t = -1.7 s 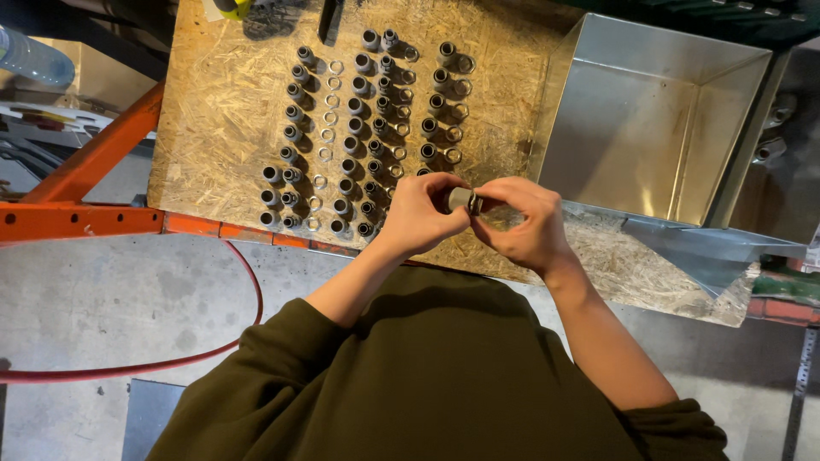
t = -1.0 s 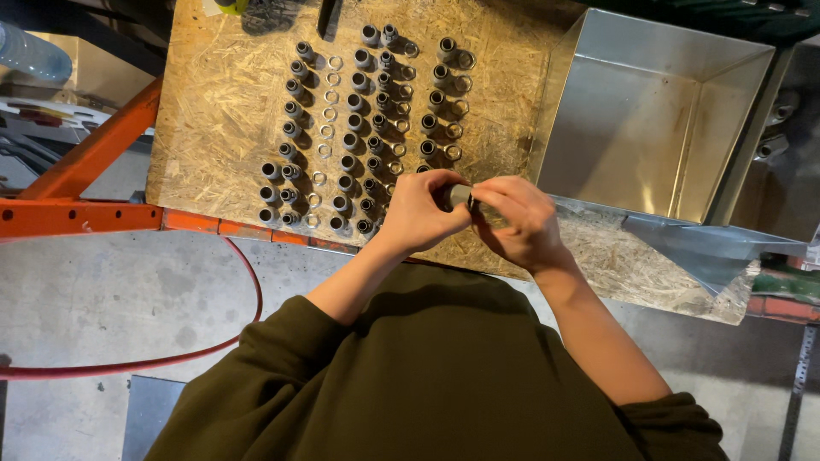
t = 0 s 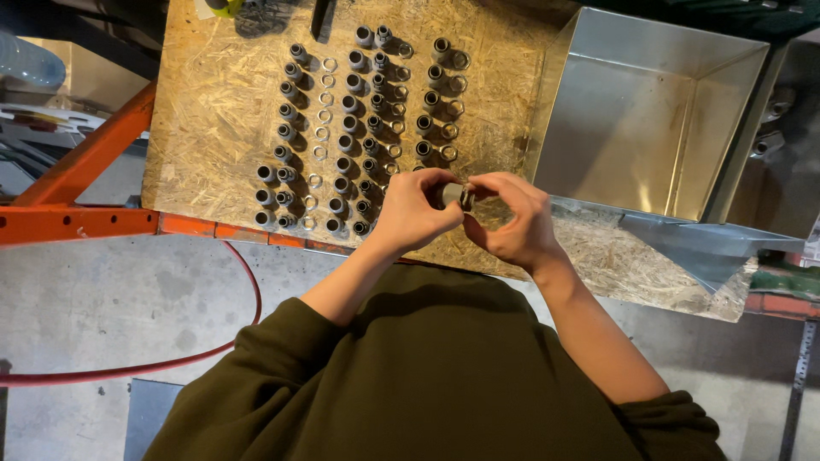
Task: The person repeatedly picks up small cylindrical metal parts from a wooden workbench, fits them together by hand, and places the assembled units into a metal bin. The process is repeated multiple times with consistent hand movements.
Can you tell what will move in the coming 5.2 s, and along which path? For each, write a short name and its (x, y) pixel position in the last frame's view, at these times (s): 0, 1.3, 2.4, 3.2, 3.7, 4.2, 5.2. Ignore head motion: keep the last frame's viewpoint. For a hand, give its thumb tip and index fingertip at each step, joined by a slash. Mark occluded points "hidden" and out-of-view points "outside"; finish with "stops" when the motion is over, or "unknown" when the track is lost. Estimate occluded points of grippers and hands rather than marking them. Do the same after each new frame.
left hand: (457, 206)/(462, 187) (468, 211)/(466, 193) (469, 209)/(468, 190) (467, 206)/(468, 189) (464, 191)/(463, 178) stops
right hand: (452, 211)/(464, 192) (462, 213)/(475, 194) (462, 212)/(474, 193) (463, 213)/(470, 191) (470, 206)/(479, 180) (468, 209)/(477, 184) (464, 209)/(472, 184)

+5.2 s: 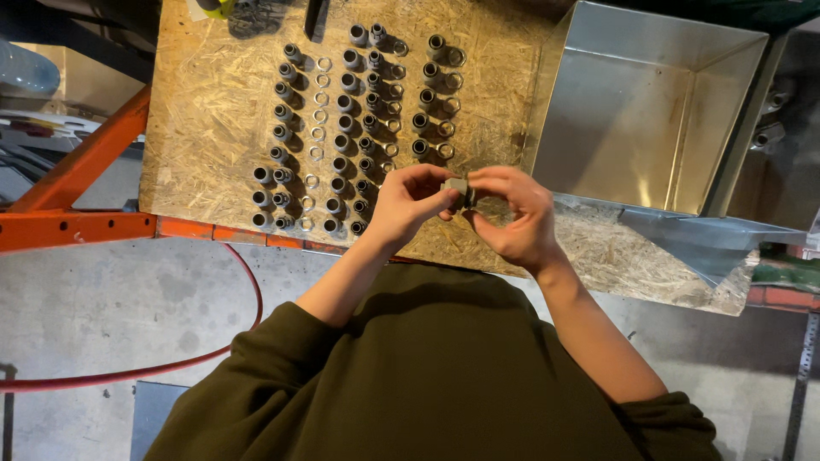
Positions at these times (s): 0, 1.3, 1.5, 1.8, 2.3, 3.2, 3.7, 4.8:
grey metal hex fitting: (455, 193) (455, 194) (455, 195) (456, 196) (453, 196) (452, 204) (440, 191) (409, 205)
thin metal ring nut: (469, 195) (469, 195) (470, 196) (469, 197) (466, 196) (463, 203) (473, 201) (435, 201)
left hand: (459, 192)/(458, 183) (460, 192)/(458, 185) (459, 192)/(458, 185) (459, 192)/(458, 186) (457, 192)/(457, 187) (450, 193)/(451, 193) (430, 187)/(435, 184) (409, 211)/(400, 197)
right hand: (460, 208)/(468, 182) (464, 208)/(471, 186) (462, 211)/(471, 183) (462, 212)/(471, 185) (461, 210)/(469, 184) (460, 216)/(465, 191) (466, 211)/(468, 190) (435, 210)/(436, 192)

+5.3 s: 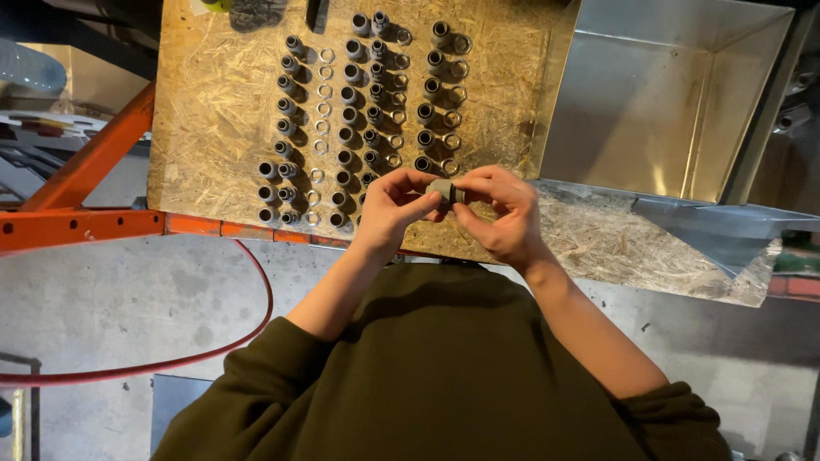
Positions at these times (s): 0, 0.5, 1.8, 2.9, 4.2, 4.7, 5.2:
grey metal hex fitting: (441, 193) (458, 197) (422, 194) hidden hidden hidden hidden
grey metal hex fitting: hidden hidden hidden (788, 126) (499, 177) (447, 188) (451, 199)
left hand: (442, 194)/(440, 182) (453, 176)/(454, 191) (426, 209)/(417, 191) (476, 180)/(478, 171) (471, 184)/(470, 162) (448, 198)/(442, 175) (454, 204)/(446, 186)
right hand: (450, 206)/(455, 183) (460, 203)/(467, 187) (489, 214)/(488, 192) (781, 138)/(798, 112) (491, 194)/(512, 159) (453, 205)/(460, 179) (455, 215)/(462, 187)

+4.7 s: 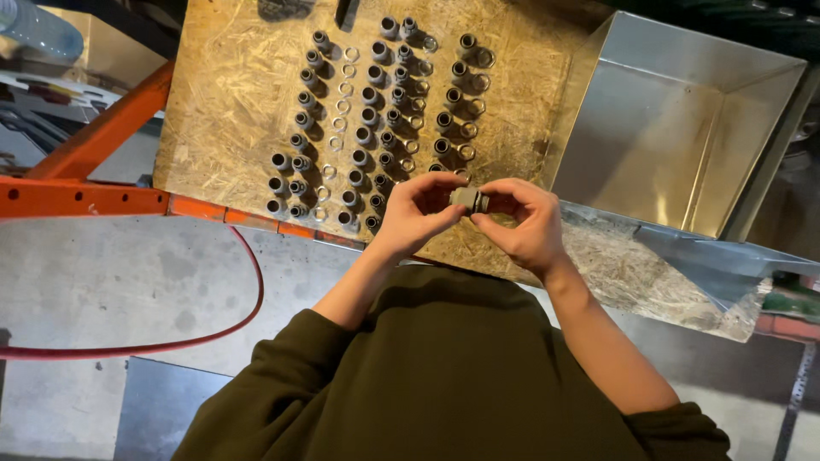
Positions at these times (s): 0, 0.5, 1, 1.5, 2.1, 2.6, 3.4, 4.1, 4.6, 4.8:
grey metal hex fitting: (466, 199) (470, 209) (478, 214) (479, 215) (477, 213) (479, 207) (476, 210) (474, 206) stops
thin metal ring nut: (480, 201) (485, 211) (493, 217) (494, 218) (490, 217) (491, 213) (489, 215) (485, 209) (492, 210) (493, 205)
left hand: (465, 209)/(462, 185) (472, 215)/(465, 197) (477, 217)/(471, 202) (476, 218)/(475, 200) (481, 225)/(481, 202) (482, 222)/(485, 199) (484, 221)/(488, 203) (476, 213)/(480, 195) (476, 217)/(482, 197) (479, 209)/(478, 189)
right hand: (471, 216)/(481, 191) (474, 226)/(484, 199) (482, 233)/(498, 196) (479, 232)/(489, 206) (479, 227)/(489, 209) (480, 224)/(488, 210) (484, 227)/(487, 220) (476, 224)/(483, 204) (479, 221)/(489, 203) (485, 222)/(493, 195)

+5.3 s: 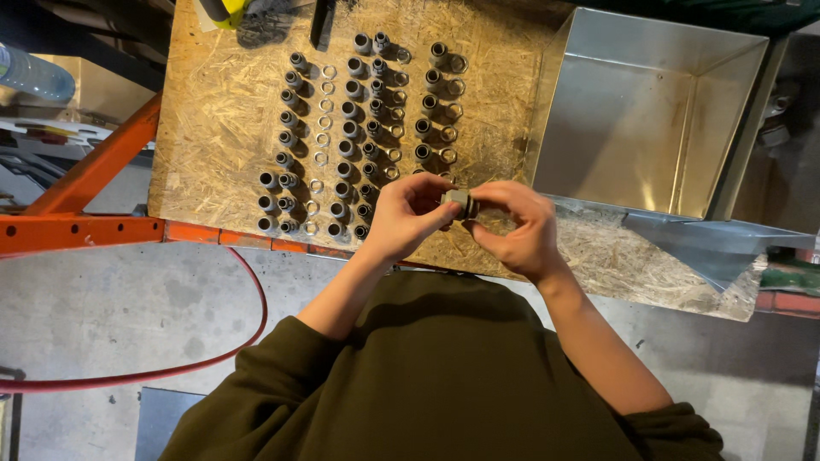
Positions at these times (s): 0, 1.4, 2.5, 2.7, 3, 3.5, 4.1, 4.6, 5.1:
right hand: (465, 219)/(471, 195) (457, 223)/(464, 195) (457, 215)/(466, 189) (455, 217)/(462, 191) (455, 217)/(459, 194) (459, 217)/(460, 195) (459, 214)/(463, 190) (460, 226)/(461, 206) (463, 227)/(460, 212)

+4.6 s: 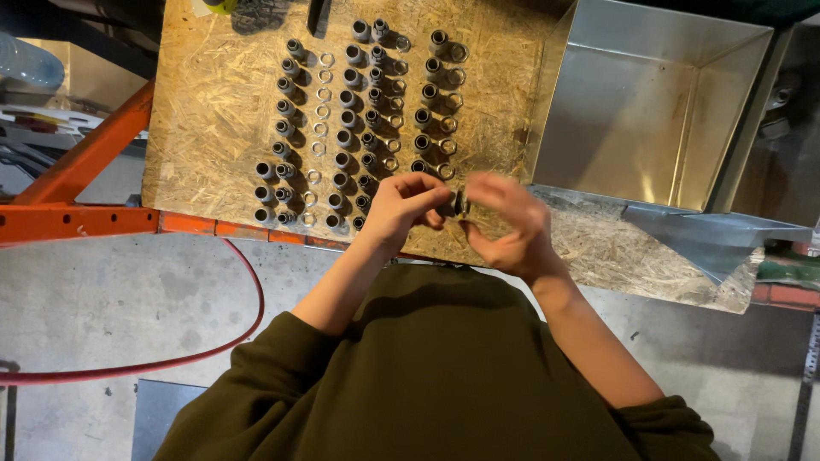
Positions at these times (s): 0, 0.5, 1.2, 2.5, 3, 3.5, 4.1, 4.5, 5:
grey metal hex fitting: (448, 202) (447, 206) (446, 200) (415, 209) (430, 207) (410, 209) (415, 222) hidden hidden
thin metal ring nut: (463, 204) (461, 207) (467, 206) (440, 211) (441, 216) stops
left hand: (451, 192)/(448, 195) (452, 193)/(447, 198) (446, 186)/(441, 192) (417, 219)/(407, 201) (436, 206)/(434, 199) (426, 218)/(416, 196) (420, 231)/(412, 215) (419, 217)/(409, 199) (457, 189)/(461, 175)
right hand: (460, 219)/(462, 198) (463, 219)/(460, 204) (462, 214)/(464, 198) (433, 222)/(435, 207) (442, 218)/(444, 202) (457, 209)/(458, 184) (490, 231)/(494, 212) (532, 211)/(534, 195) (740, 165)/(754, 152)

